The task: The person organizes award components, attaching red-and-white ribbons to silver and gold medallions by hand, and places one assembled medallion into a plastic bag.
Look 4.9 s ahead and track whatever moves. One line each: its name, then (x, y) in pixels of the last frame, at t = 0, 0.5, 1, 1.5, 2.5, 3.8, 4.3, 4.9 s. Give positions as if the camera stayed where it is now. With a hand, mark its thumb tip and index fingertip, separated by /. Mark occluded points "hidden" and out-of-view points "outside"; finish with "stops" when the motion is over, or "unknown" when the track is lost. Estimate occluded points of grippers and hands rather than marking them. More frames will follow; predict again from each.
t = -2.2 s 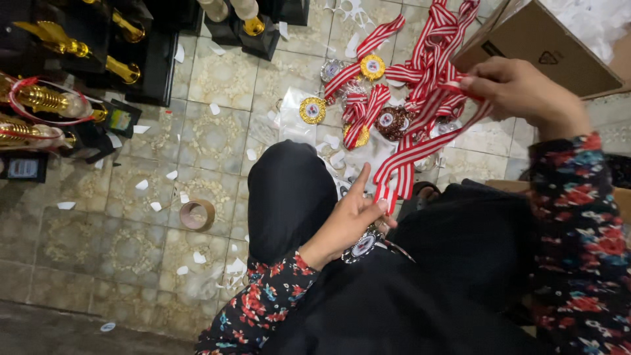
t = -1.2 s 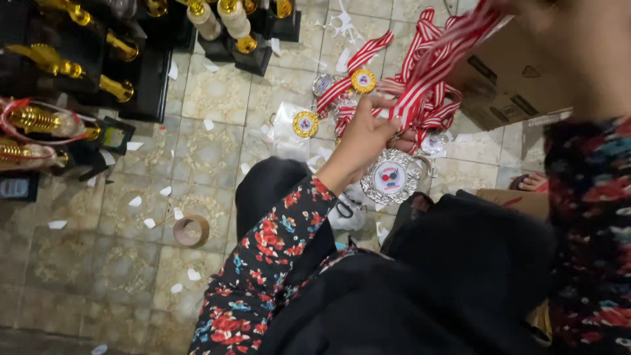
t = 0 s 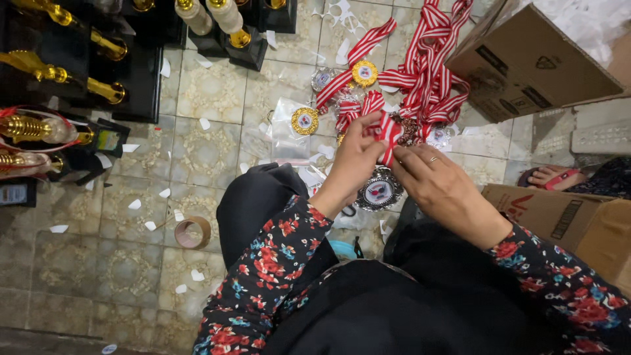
silver medal with red-and-white striped ribbon: (385, 153) (387, 147) (393, 164) (408, 150) (410, 137) (347, 125) (332, 111) (337, 129)
left hand: (387, 141)/(380, 110) (383, 134)/(377, 106) (393, 157)/(405, 112) (396, 162)/(402, 114) (368, 156)/(384, 143) (336, 129)/(345, 106) (322, 116)/(329, 93) (335, 126)/(342, 102)
right hand: (399, 169)/(389, 163) (400, 153)/(410, 149) (408, 145)/(372, 196) (422, 129)/(406, 127) (519, 113)/(491, 111) (384, 148)/(375, 149) (436, 120)/(422, 121) (363, 155)/(345, 160)

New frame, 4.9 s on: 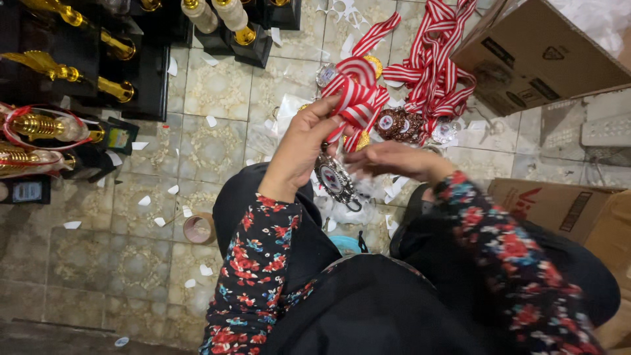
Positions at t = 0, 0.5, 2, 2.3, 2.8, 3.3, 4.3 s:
silver medal with red-and-white striped ribbon: (343, 123) (371, 124) (369, 146) (382, 142) (375, 155) (375, 160) (377, 133)
left hand: (340, 121)/(348, 97) (347, 133)/(361, 116) (367, 144)/(379, 135) (372, 156)/(383, 154) (368, 133)/(382, 143) (388, 136)/(384, 155) (367, 130)/(373, 123)
right hand: (369, 149)/(351, 155) (430, 104)/(417, 111) (378, 131)/(371, 146) (402, 105)/(401, 123) (400, 102)/(399, 88) (400, 111)/(382, 105) (375, 169)/(387, 168)

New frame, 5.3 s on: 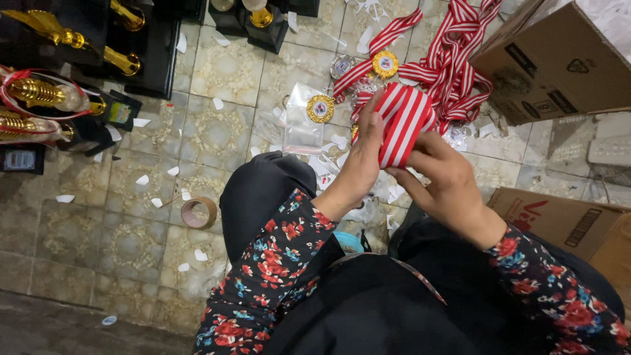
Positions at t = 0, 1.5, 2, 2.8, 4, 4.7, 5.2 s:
silver medal with red-and-white striped ribbon: (399, 128) (397, 158) (409, 154) (399, 145) (404, 135) (416, 128) (415, 122)
left hand: (374, 109)/(377, 88) (380, 148)/(366, 161) (304, 135)/(303, 144) (246, 138)/(248, 148) (272, 135)/(270, 148) (273, 129)/(272, 139) (278, 129)/(277, 139)
right hand: (391, 169)/(391, 158) (429, 155)/(421, 163) (541, 181)/(522, 180) (585, 163)/(587, 134) (592, 132)/(594, 118) (617, 135)/(622, 113) (615, 130)/outside

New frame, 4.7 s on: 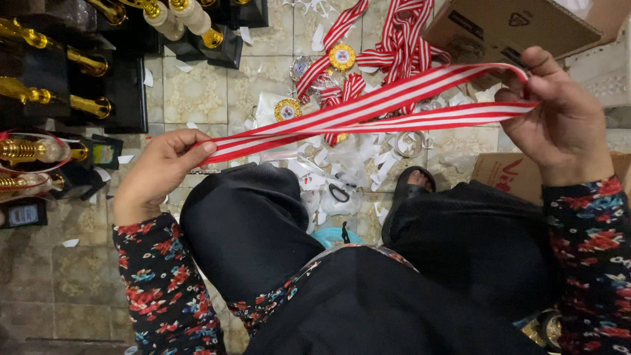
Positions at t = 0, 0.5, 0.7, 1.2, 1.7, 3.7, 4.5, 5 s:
silver medal with red-and-white striped ribbon: (340, 117) (341, 112) (341, 113) (358, 118) (356, 122) (391, 105) (415, 118) (366, 117)
left hand: (213, 145)/(218, 153) (218, 143)/(221, 153) (222, 144)/(225, 156) (243, 145)/(247, 154) (225, 140)/(225, 153) (259, 134)/(257, 141) (296, 143)/(298, 148) (323, 162)/(332, 161)
right hand: (529, 85)/(527, 63) (532, 80)/(544, 34) (527, 90)/(547, 33) (528, 82)/(531, 50) (537, 81)/(521, 57) (602, 70)/(625, 37) unknown

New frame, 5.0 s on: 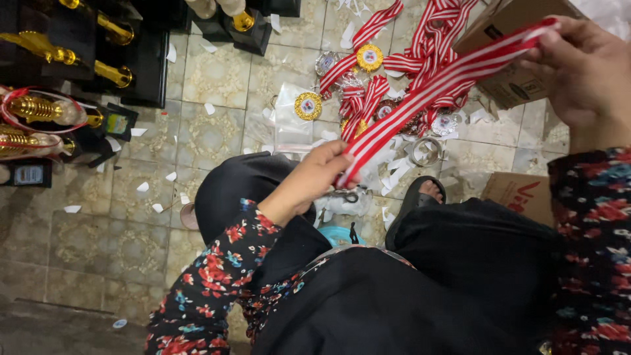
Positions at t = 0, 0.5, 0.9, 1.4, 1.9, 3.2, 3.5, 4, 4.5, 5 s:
silver medal with red-and-white striped ribbon: (399, 118) (376, 88) (402, 96) (401, 94) (409, 89) (403, 100) (419, 115) (443, 114) (426, 126) (425, 112)
left hand: (351, 158)/(359, 159) (378, 99)/(385, 97) (400, 102)/(416, 97) (418, 110)/(420, 112) (409, 114)/(413, 92) (407, 115)/(407, 100) (415, 140)/(412, 95) (405, 147)/(416, 144) (384, 141)/(388, 146) (396, 143)/(410, 137)
right hand: (542, 36)/(551, 30) (482, 22)/(491, 16) (402, 121)/(401, 113) (408, 139)/(389, 130) (430, 97)/(429, 98) (421, 96)/(411, 103) (420, 104)/(409, 109) (498, 73)/(490, 59) (511, 108)/(508, 113) (485, 60)/(475, 56)

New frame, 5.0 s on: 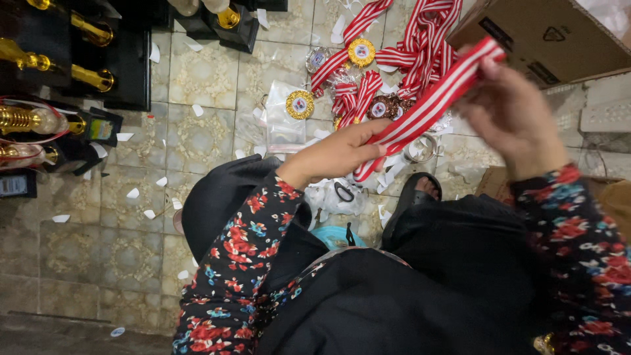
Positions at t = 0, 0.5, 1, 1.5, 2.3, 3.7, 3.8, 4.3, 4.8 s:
silver medal with red-and-white striped ribbon: (419, 116) (421, 109) (412, 132) (406, 124) (387, 157) (376, 117) (383, 120) (384, 108) (348, 118)
left hand: (389, 150)/(404, 143) (408, 164)/(414, 149) (401, 149)/(420, 146) (399, 136)/(409, 135) (375, 104)/(410, 132) (378, 114)/(380, 100) (384, 122)/(386, 110) (390, 119)/(354, 65) (355, 124)/(351, 104)
right hand: (480, 62)/(469, 58) (428, 96)/(449, 72) (447, 96)/(447, 96) (446, 91)/(447, 63) (410, 116)/(413, 119) (398, 135)/(393, 136) (398, 130)/(395, 139) (382, 133)/(396, 74) (356, 131)/(341, 74)

